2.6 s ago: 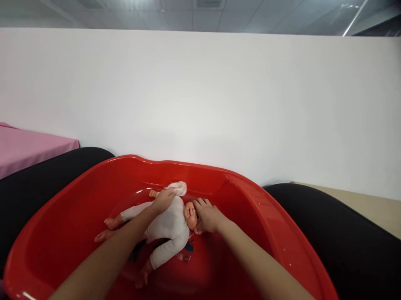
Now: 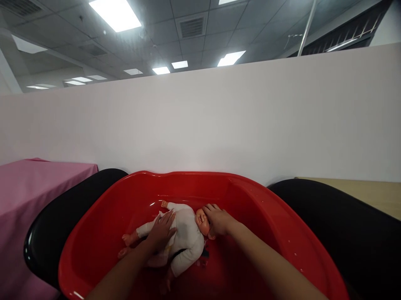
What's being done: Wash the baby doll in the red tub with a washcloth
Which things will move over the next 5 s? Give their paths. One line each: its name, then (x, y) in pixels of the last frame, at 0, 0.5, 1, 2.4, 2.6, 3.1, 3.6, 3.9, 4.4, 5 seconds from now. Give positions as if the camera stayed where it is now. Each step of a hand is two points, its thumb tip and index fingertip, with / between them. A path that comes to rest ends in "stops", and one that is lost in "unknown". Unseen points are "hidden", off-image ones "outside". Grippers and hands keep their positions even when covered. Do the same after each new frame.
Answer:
white patterned washcloth: (163, 227) (156, 230) hidden (165, 224) (162, 224) (165, 224) (168, 225) (171, 226) (144, 226) (180, 235)
left hand: (176, 229)/(177, 214) (163, 229)/(165, 215) unknown

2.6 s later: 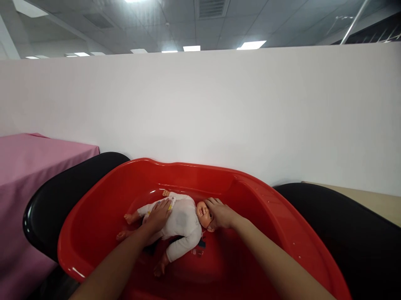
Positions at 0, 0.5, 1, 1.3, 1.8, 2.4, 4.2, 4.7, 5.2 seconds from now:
white patterned washcloth: (160, 211) (164, 212) (167, 213) (170, 214) (142, 211) (178, 223) (152, 205) (172, 225) (169, 217)

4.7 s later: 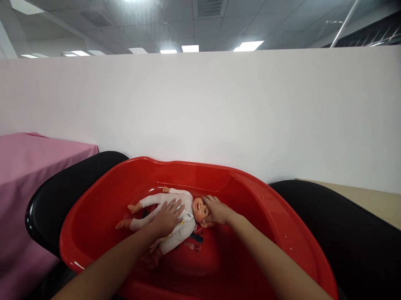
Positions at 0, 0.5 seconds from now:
white patterned washcloth: (170, 222) (168, 214)
left hand: (180, 219)/(185, 207) (163, 201)/(164, 200)

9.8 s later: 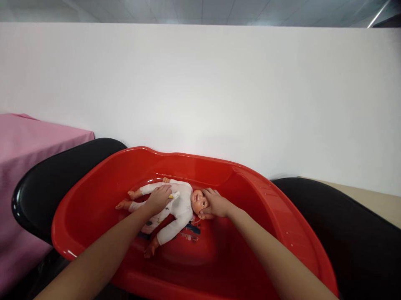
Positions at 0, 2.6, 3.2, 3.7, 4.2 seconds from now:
white patterned washcloth: hidden hidden (148, 191) (142, 190) (163, 196)

